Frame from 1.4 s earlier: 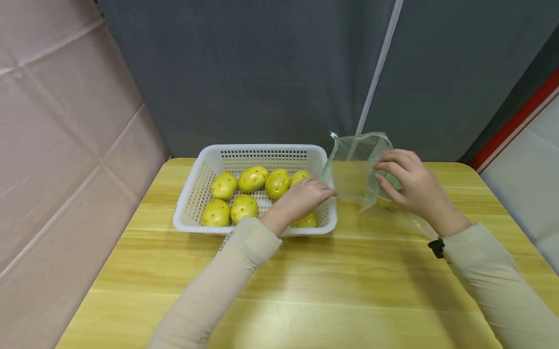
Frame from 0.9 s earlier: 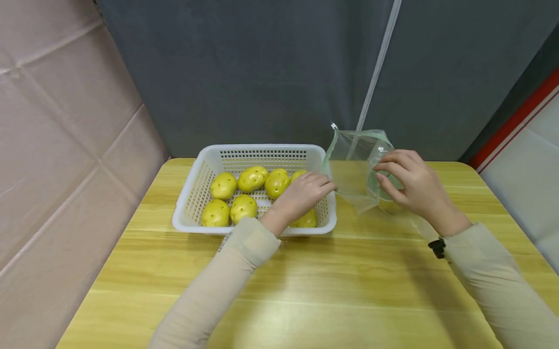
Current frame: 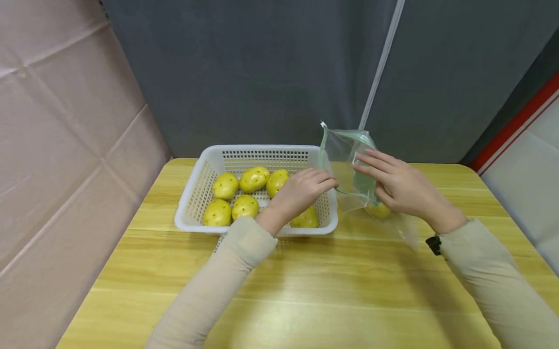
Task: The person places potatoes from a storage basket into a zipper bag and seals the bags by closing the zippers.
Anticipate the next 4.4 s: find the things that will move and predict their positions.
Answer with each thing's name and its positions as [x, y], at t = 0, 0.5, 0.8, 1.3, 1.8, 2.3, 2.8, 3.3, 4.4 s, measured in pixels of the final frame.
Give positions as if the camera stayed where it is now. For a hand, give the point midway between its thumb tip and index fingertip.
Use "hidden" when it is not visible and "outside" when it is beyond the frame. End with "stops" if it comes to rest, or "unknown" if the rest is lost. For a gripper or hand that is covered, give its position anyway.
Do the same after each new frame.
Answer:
left hand: [331, 185] [321, 183] [313, 182] [313, 183] [307, 177] [310, 198] [311, 210] [309, 216] [308, 216]
right hand: [366, 174] [367, 172] [373, 173] [379, 178] stops

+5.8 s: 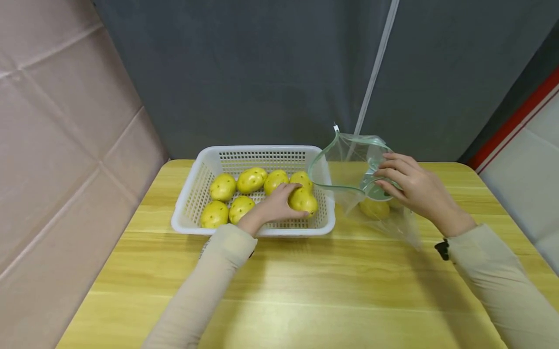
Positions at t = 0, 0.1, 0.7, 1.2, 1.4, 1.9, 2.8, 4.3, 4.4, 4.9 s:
yellow potato: [302, 203] [300, 195] [290, 163] [321, 153] [332, 159] [339, 171] [355, 201] stops
left hand: [305, 200] [303, 193] [291, 159] [320, 152] [333, 159] [341, 168] [339, 193] [328, 190] [328, 189] [329, 183]
right hand: [378, 181] [378, 181] [378, 181] [379, 180] [379, 180] [381, 180] [387, 180] [394, 179] stops

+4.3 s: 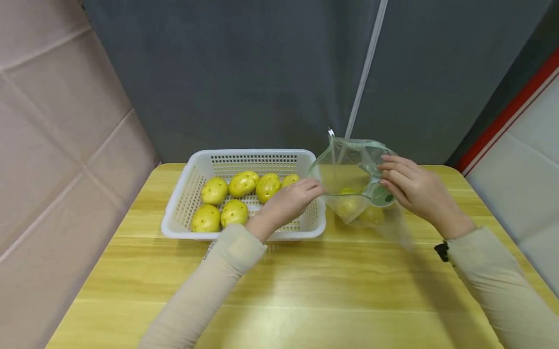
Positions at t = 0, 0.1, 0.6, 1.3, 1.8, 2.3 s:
left hand: [319, 193] [319, 192] [320, 186] [318, 184] [298, 163] [285, 152]

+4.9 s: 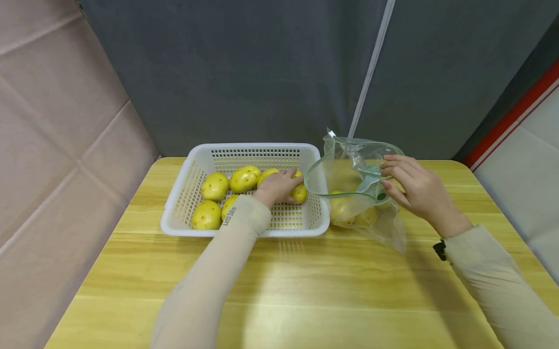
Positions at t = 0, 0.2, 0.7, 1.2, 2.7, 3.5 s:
yellow potato: [296, 188] [296, 188] [297, 189] [297, 189] [295, 152] [292, 139]
left hand: [300, 192] [301, 193] [300, 194] [301, 191] [298, 155] [296, 143]

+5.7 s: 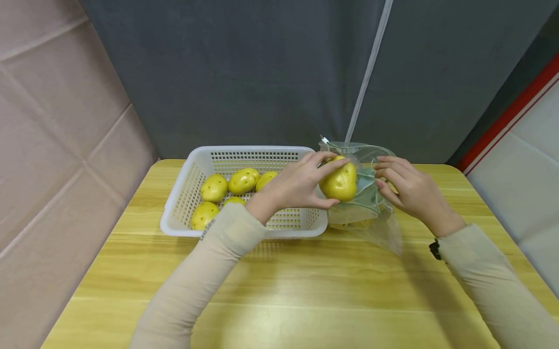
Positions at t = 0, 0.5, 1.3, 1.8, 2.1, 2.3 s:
clear zipper bag with green rim: [360, 195] [359, 194] [359, 193] [363, 186] [364, 182] [364, 178]
yellow potato: [338, 179] [343, 202] [343, 202] [343, 191] [344, 187] [344, 185]
left hand: [343, 182] [329, 202] [321, 193] [325, 173] [329, 169] [330, 160]
right hand: [378, 178] [378, 178] [385, 174] [394, 172] [396, 172] [400, 169]

